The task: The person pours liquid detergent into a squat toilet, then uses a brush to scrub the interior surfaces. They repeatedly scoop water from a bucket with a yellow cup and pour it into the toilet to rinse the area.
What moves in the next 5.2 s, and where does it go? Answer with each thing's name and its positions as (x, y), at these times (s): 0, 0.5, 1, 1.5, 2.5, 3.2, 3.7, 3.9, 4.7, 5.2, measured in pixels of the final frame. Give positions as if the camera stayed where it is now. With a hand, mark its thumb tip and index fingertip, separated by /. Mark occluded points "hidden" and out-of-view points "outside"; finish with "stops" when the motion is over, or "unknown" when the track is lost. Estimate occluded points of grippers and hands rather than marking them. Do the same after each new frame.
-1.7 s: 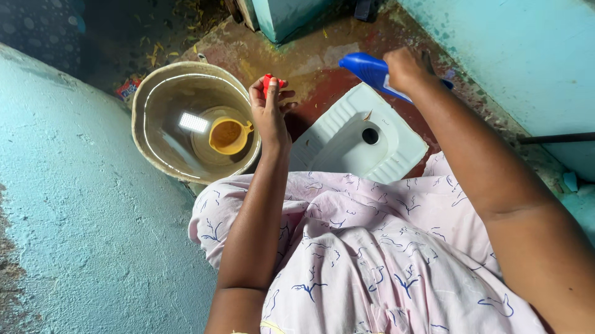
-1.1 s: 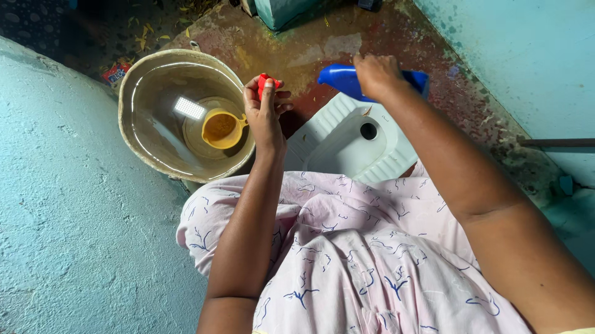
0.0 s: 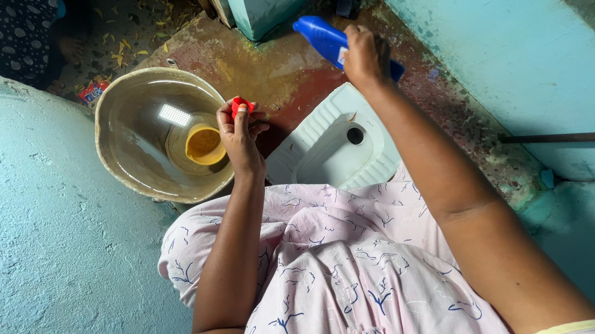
blue detergent bottle: (346, 49) (375, 47) (383, 59) (377, 54) (379, 47) (388, 32) (445, 35) (465, 51) (473, 70) (388, 85)
red bottle cap: (242, 107) (247, 106) (265, 109) (266, 112) (269, 110) (271, 111) (272, 112) (274, 112) (274, 109) (262, 111)
left hand: (241, 105)/(238, 100) (244, 107)/(242, 100) (264, 109)/(261, 105) (265, 110)/(262, 106) (269, 108)/(266, 104) (271, 110)/(269, 105) (272, 112)/(270, 107) (273, 112)/(271, 106) (273, 110)/(271, 105) (263, 109)/(260, 103)
right hand: (347, 49)/(347, 36) (376, 46)/(381, 35) (385, 53)/(385, 48) (381, 52)/(384, 42) (380, 44)/(383, 36) (390, 35)/(398, 23) (457, 30)/(456, 14) (477, 41)/(485, 27) (475, 56)/(496, 44) (386, 80)/(388, 61)

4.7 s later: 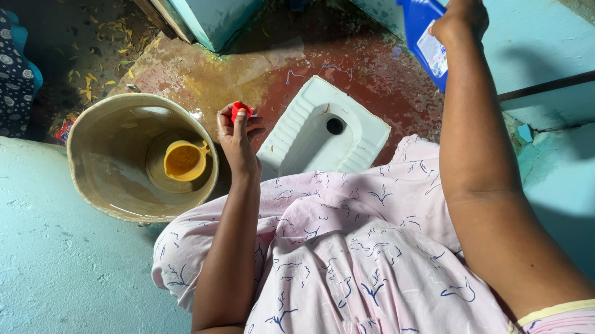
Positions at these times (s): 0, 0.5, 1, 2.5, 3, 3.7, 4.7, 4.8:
blue detergent bottle: (433, 40) (353, 68) (336, 79) (348, 48) (387, 43) (313, 103) (301, 113) (300, 117)
red bottle cap: (242, 110) (229, 114) (223, 114) (221, 114) (234, 108) (246, 98) (253, 101) (254, 108)
left hand: (240, 111)/(238, 106) (229, 112)/(226, 107) (222, 113)/(219, 107) (220, 113)/(219, 107) (240, 110)/(232, 100) (257, 105)/(243, 93) (254, 117)/(226, 92) (257, 116)/(232, 92)
right hand: (432, 26)/(451, 11) (350, 64)/(348, 45) (327, 73)/(326, 69) (346, 41)/(353, 30) (389, 26)/(394, 11) (325, 106)/(315, 88) (307, 117)/(296, 100) (308, 121)/(297, 105)

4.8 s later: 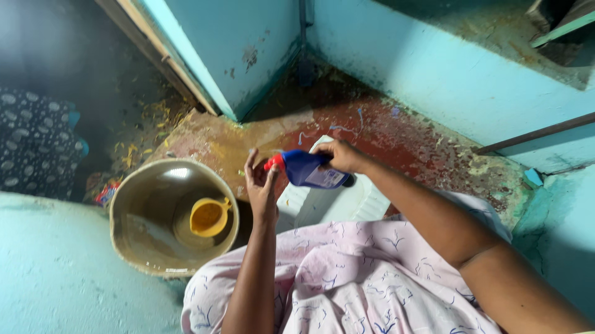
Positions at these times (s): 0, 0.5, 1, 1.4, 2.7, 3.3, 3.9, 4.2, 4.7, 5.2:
blue detergent bottle: (314, 170) (376, 91) (502, 23) (505, 5) hidden hidden hidden hidden hidden hidden
red bottle cap: (274, 163) (379, 51) hidden hidden hidden hidden hidden hidden hidden hidden
grey toilet brush with purple bristles: (304, 45) (304, 45) (304, 45) (304, 45) hidden (342, 130) (328, 213) (342, 194) (347, 187) (328, 209)
left hand: (277, 169)/(257, 151) (293, 169)/(276, 151) (295, 191)/(280, 176) (286, 205)/(272, 189) (251, 249)/(241, 231) (316, 225)/(312, 212) (372, 292)/(372, 285) (375, 282)/(376, 278) (367, 294)/(360, 296) (377, 297)/(369, 295)
right hand: (321, 174)/(312, 160) (387, 97)/(391, 86) (507, 4)/(520, 2) (506, 8)/outside unknown

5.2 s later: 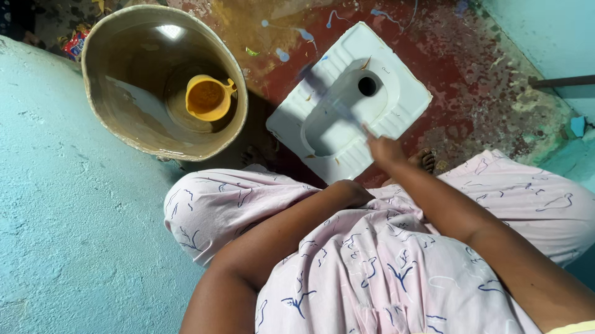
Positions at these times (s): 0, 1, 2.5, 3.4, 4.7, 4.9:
grey toilet brush with purple bristles: (342, 109) (327, 115) (328, 100) (328, 100) (329, 100) (319, 108)
yellow plastic cup: (208, 97) (208, 97) (212, 91) (175, 56) (154, 66) (128, 27)
left hand: (376, 204)/(367, 200) (327, 137)/(321, 131) (224, 74)/(203, 64) (183, 70)/(183, 82) (160, 67)/(145, 65) (141, 54)/(125, 53)
right hand: (370, 142)/(366, 124) (367, 138)/(356, 120) (361, 136)/(358, 115) (360, 134)/(355, 112) (357, 131)/(352, 112) (353, 137)/(345, 118)

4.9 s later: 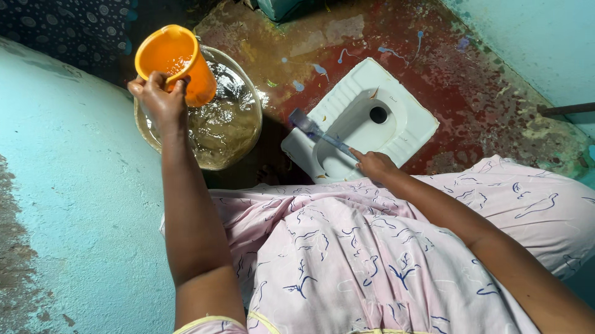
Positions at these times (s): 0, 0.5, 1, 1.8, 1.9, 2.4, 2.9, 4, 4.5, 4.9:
grey toilet brush with purple bristles: (327, 138) (331, 139) (327, 128) (367, 100) (372, 112) (377, 101) (403, 97) (420, 107) (361, 166) (361, 145)
yellow plastic cup: (177, 65) (258, 74) (229, 44) (248, 44) (254, 49) (280, 48) (283, 45) (290, 49) stops
left hand: (183, 85)/(171, 83) (262, 86)/(248, 78) (236, 61)/(221, 56) (253, 72)/(239, 59) (257, 74)/(244, 61) (280, 73)/(269, 60) (283, 71)/(272, 59) (288, 74)/(279, 61) stops
right hand: (358, 165)/(351, 148) (357, 165)/(351, 147) (358, 149)/(353, 133) (378, 138)/(381, 120) (384, 151)/(389, 135) (384, 139)/(388, 121) (417, 126)/(420, 140) (455, 134)/(452, 123) (395, 183)/(393, 175) (374, 173)/(376, 165)

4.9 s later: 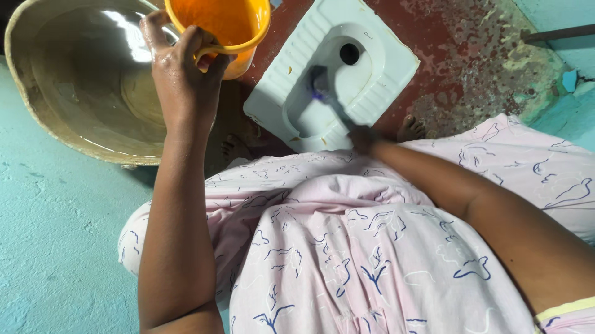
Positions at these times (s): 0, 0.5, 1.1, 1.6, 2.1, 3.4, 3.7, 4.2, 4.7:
grey toilet brush with purple bristles: (335, 105) (327, 85) (335, 65) (294, 30) (320, 110) (427, 83) (403, 111) (394, 105) (356, 109)
yellow plastic cup: (220, 26) (222, 25) (227, 32) (219, 25) (232, 36) (248, 26) (246, 24) stops
left hand: (226, 56)/(210, 40) (227, 56)/(214, 43) (234, 60)/(217, 48) (227, 60)/(210, 48) (235, 67)/(219, 56) (248, 63)/(235, 55) stops
right hand: (352, 136)/(354, 125) (330, 118)/(331, 113) (349, 108)/(352, 85) (313, 78)/(314, 55) (378, 138)/(357, 117) (482, 102)/(467, 89) (466, 112)/(448, 105) (456, 111)/(443, 98) (398, 125)/(389, 110)

